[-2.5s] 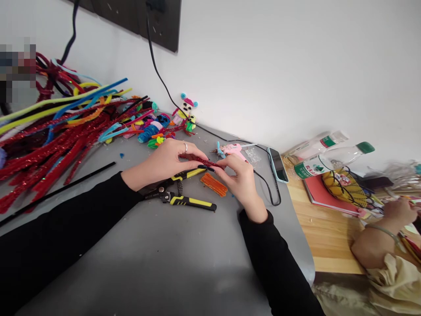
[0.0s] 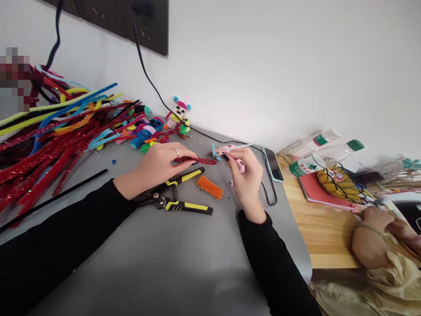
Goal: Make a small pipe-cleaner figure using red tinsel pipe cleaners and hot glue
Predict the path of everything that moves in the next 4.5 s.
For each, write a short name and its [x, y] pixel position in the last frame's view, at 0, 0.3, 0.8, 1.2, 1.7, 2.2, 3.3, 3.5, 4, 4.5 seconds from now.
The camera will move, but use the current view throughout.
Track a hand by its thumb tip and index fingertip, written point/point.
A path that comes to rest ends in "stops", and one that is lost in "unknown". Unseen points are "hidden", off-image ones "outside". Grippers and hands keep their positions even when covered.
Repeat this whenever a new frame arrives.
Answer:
right hand: [230, 154]/[227, 162] [232, 154]/[226, 162] [213, 165]/[211, 161] [212, 166]/[209, 166] [212, 168]/[210, 170] [211, 168]/[209, 170] [215, 167]/[212, 167] stops

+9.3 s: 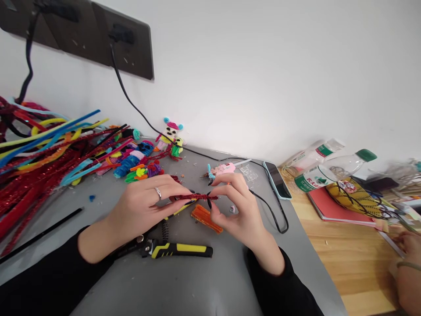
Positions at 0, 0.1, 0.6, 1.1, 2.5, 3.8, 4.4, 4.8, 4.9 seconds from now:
right hand: [214, 199]/[211, 201] [215, 198]/[211, 201] [215, 199]/[211, 200] [214, 198]/[210, 199] [215, 197]/[210, 200] [206, 201]/[204, 187] [209, 198]/[203, 202] [202, 203]/[199, 195] [202, 203]/[198, 197]

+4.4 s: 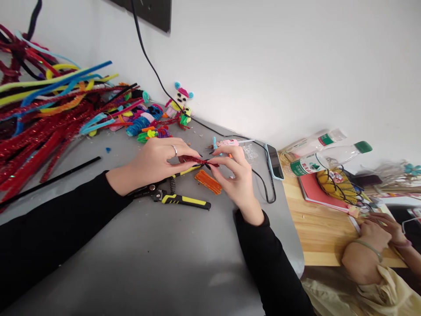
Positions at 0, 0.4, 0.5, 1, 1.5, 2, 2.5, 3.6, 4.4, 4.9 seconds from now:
right hand: [213, 163]/[208, 166] [206, 167]/[205, 159] [207, 166]/[204, 161] [211, 164]/[206, 166] [209, 165]/[207, 161] [214, 161]/[209, 163] [207, 166]/[210, 153] [210, 164]/[203, 166] [213, 163]/[207, 162] [215, 163]/[208, 164]

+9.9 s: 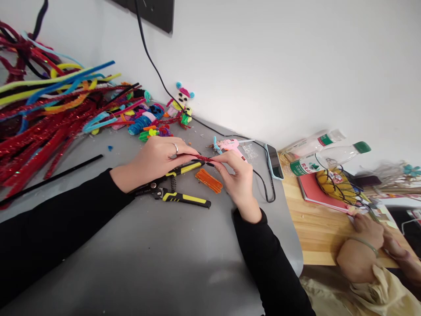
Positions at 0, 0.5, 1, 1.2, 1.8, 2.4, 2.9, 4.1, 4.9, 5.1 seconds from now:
right hand: [213, 161]/[209, 163] [214, 160]/[208, 164] [210, 162]/[203, 164] [207, 165]/[203, 161] [207, 164]/[205, 152] [206, 165]/[207, 151] [208, 163]/[206, 154] [213, 160]/[208, 162] stops

